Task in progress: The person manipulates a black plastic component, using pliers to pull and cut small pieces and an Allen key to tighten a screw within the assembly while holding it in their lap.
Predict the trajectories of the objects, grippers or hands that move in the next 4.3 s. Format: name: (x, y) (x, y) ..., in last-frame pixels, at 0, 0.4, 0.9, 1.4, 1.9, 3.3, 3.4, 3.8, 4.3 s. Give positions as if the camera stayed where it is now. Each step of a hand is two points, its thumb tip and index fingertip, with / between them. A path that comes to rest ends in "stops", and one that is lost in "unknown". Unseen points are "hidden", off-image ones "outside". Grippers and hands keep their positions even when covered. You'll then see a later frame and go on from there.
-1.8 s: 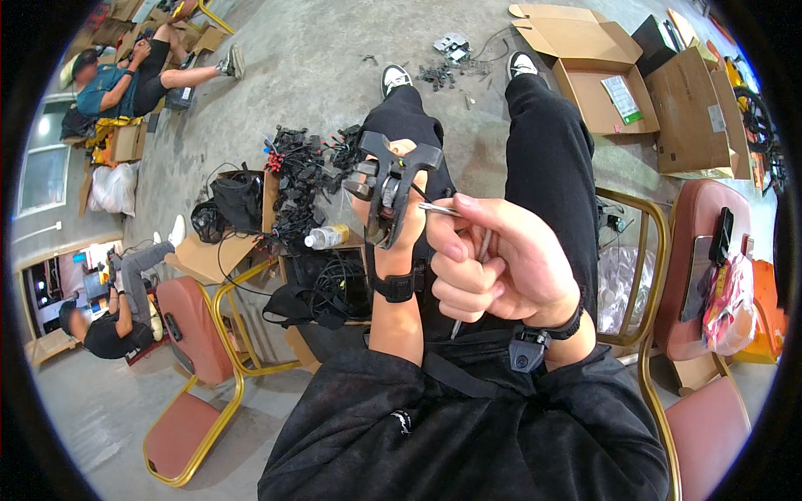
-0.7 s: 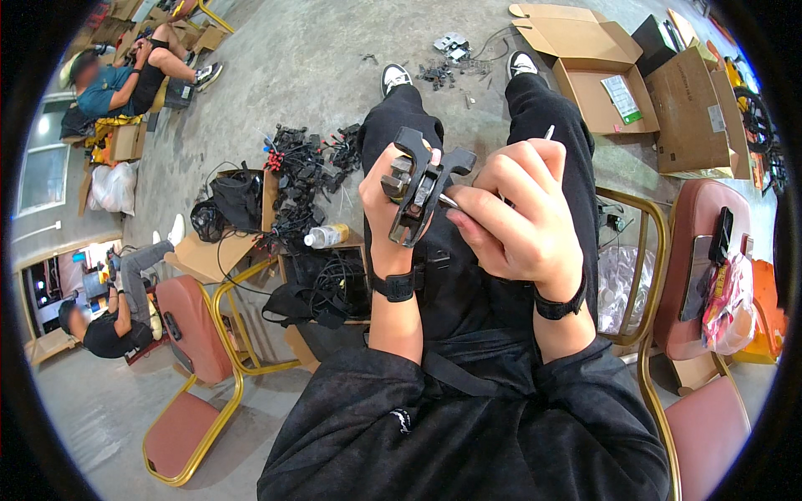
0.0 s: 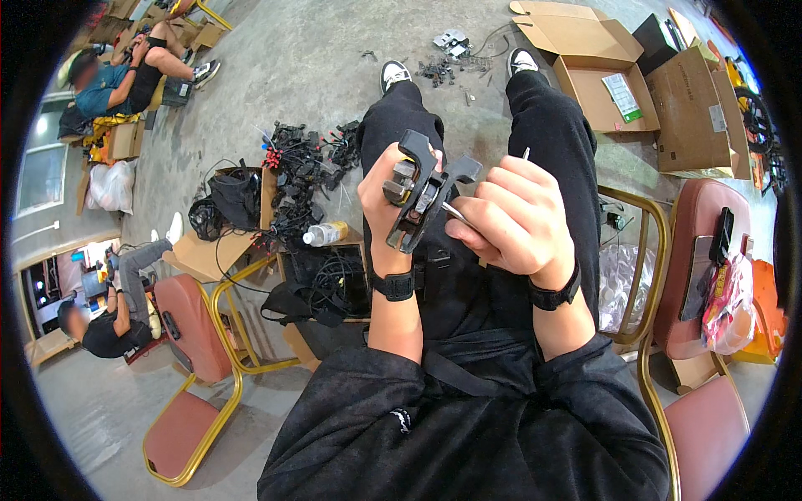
black plastic clamp assembly: (426, 190) (417, 194) (407, 186) (409, 183) (405, 223) (390, 187) (394, 190) (402, 183) (430, 193)
pliers with green and yellow handles: (401, 180) (390, 184) (381, 178) (382, 177) (378, 209) (364, 178) (369, 179) (378, 173) (400, 186)
silver Allen key: (491, 215) (477, 238) (467, 227) (460, 230) (473, 267) (452, 246) (454, 237) (479, 214) (505, 215)
left hand: (436, 163)/(423, 155) (428, 161)/(417, 157) (420, 154)/(415, 149) (419, 152)/(415, 153) (398, 145)/(392, 152) (418, 164)/(414, 159) (425, 171)/(417, 159) (418, 172)/(402, 161) (425, 172)/(410, 158)
right hand: (443, 225)/(464, 212) (429, 234)/(447, 224) (435, 220)/(439, 245) (447, 193)/(453, 260) (445, 225)/(480, 267) (420, 251)/(419, 228) (423, 243)/(421, 220) (437, 228)/(434, 199) (463, 231)/(461, 208)

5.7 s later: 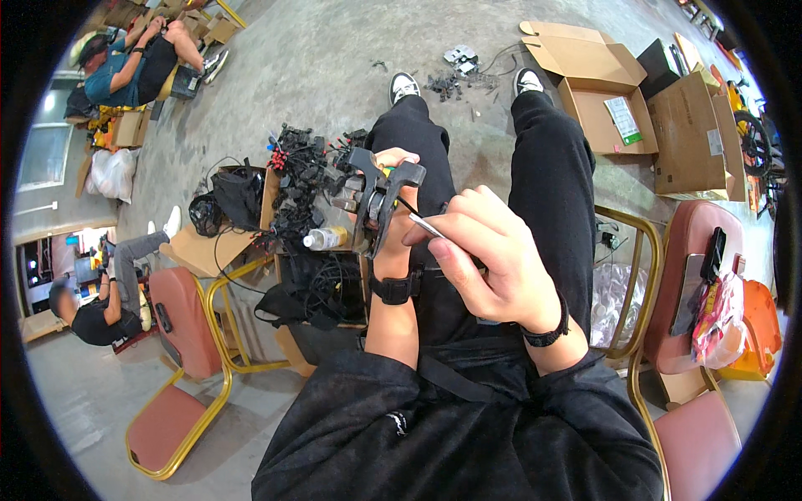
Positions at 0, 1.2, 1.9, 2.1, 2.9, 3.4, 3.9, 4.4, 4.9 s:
black plastic clamp assembly: (380, 198) (397, 204) (397, 203) (402, 202) (424, 220) (407, 220) (410, 231) (385, 224) (400, 221)
pliers with green and yellow handles: (358, 188) (376, 196) (376, 195) (380, 194) (400, 205) (385, 207) (384, 219) (369, 207) (379, 208)
silver Allen key: (456, 245) (460, 242) (464, 234) (473, 232) (485, 246) (474, 235) (473, 251) (476, 244) (466, 239)
left hand: (415, 163)/(410, 163) (412, 163)/(406, 167) (421, 167)/(413, 163) (420, 166)/(413, 163) (436, 175)/(428, 173) (420, 164)/(413, 165) (404, 163)/(393, 169) (395, 163)/(389, 167) (416, 168)/(410, 168)
right hand: (436, 246)/(422, 231) (455, 211)/(460, 263) (432, 245)/(437, 230) (436, 243)/(446, 231) (452, 250)/(447, 247) (431, 251)/(436, 229) (436, 251)/(455, 281) (460, 237)/(457, 280) (427, 260)/(431, 241)

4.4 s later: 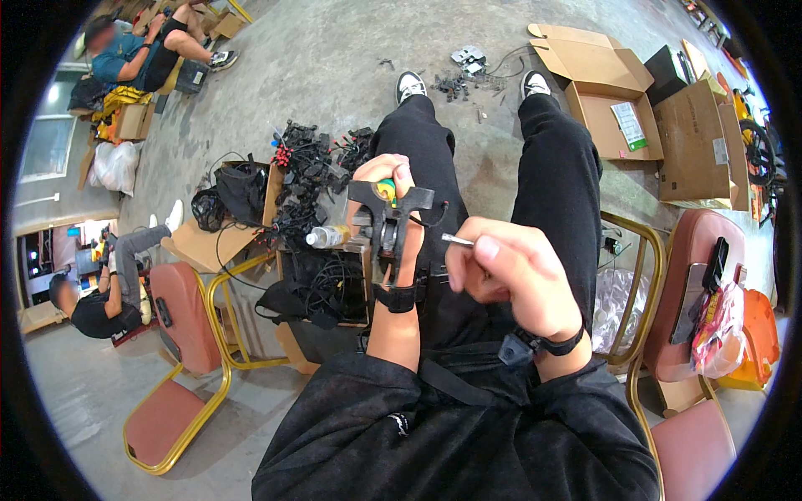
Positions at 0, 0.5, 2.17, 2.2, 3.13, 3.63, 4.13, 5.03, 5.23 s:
black plastic clamp assembly: (390, 225) (406, 223) (420, 213) (420, 213) (407, 202) hidden hidden (419, 204) (407, 198)
pliers with green and yellow handles: (375, 208) (384, 209) (400, 199) (399, 199) (386, 192) hidden hidden (397, 192) (386, 189)
silver Allen key: (484, 250) (473, 244) (477, 260) (477, 262) (477, 235) (473, 240) (482, 246) (486, 240) (474, 255)
left hand: (402, 164)/(395, 168) (423, 169)/(417, 169) (433, 173)/(424, 169) (433, 172)/(424, 170) (431, 166)/(422, 162) unknown
right hand: (468, 243)/(463, 286) (433, 265)/(438, 245) (463, 222)/(450, 273) (463, 220)/(451, 271) (442, 243)/(442, 220) (450, 219)/(450, 264) (466, 218)/(464, 269) (454, 235)/(451, 245) (455, 211)/(456, 259)

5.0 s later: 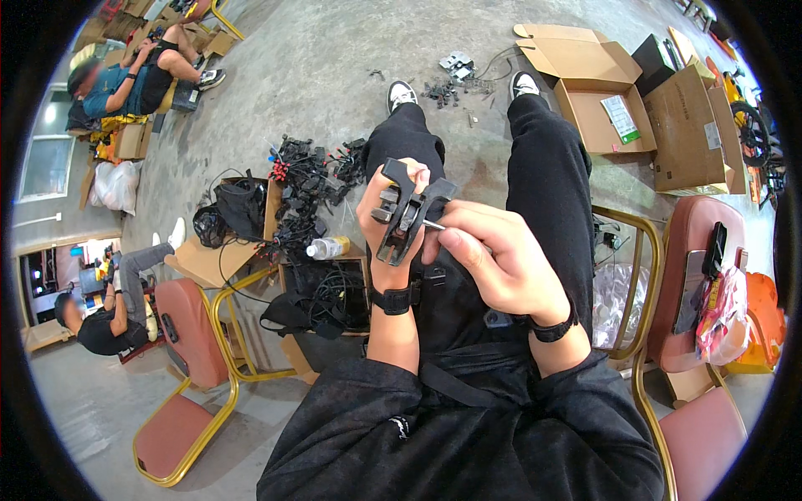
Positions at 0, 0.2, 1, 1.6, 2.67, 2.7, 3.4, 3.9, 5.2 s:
black plastic clamp assembly: (410, 210) (398, 206) (403, 206) (413, 207) (392, 207) (395, 207) (410, 205) (423, 204) (399, 202)
pliers with green and yellow handles: (388, 200) (377, 198) (382, 196) (392, 198) (371, 199) (372, 199) (391, 196) (402, 196) (378, 195)
silver Allen key: (471, 242) (458, 256) (468, 243) (486, 232) (459, 241) (459, 241) (487, 229) (501, 230) (466, 233)
right hand: (439, 239)/(438, 248) (438, 215)/(441, 261) (436, 246)/(435, 229) (449, 241)/(448, 223) (429, 239)/(432, 222) (430, 238)/(431, 223) (450, 244)/(450, 222) (460, 237)/(459, 214) (438, 249)/(434, 223)

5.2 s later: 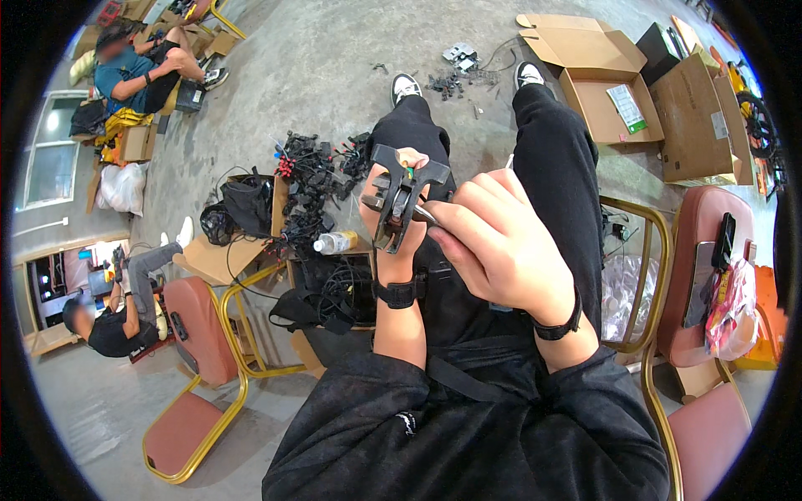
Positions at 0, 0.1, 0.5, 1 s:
black plastic clamp assembly: (402, 195) (402, 195) (410, 196) (418, 190)
pliers with green and yellow handles: (381, 189) (382, 188) (392, 188) (397, 182)
silver Allen key: (469, 225) (475, 219) (491, 218) (485, 227)
left hand: (426, 171)/(419, 161) (422, 171)/(418, 160) (426, 169)/(420, 163) (426, 187)/(419, 175)
right hand: (441, 243)/(436, 216) (445, 241)/(437, 211) (464, 239)/(453, 208) (451, 230)/(443, 224)

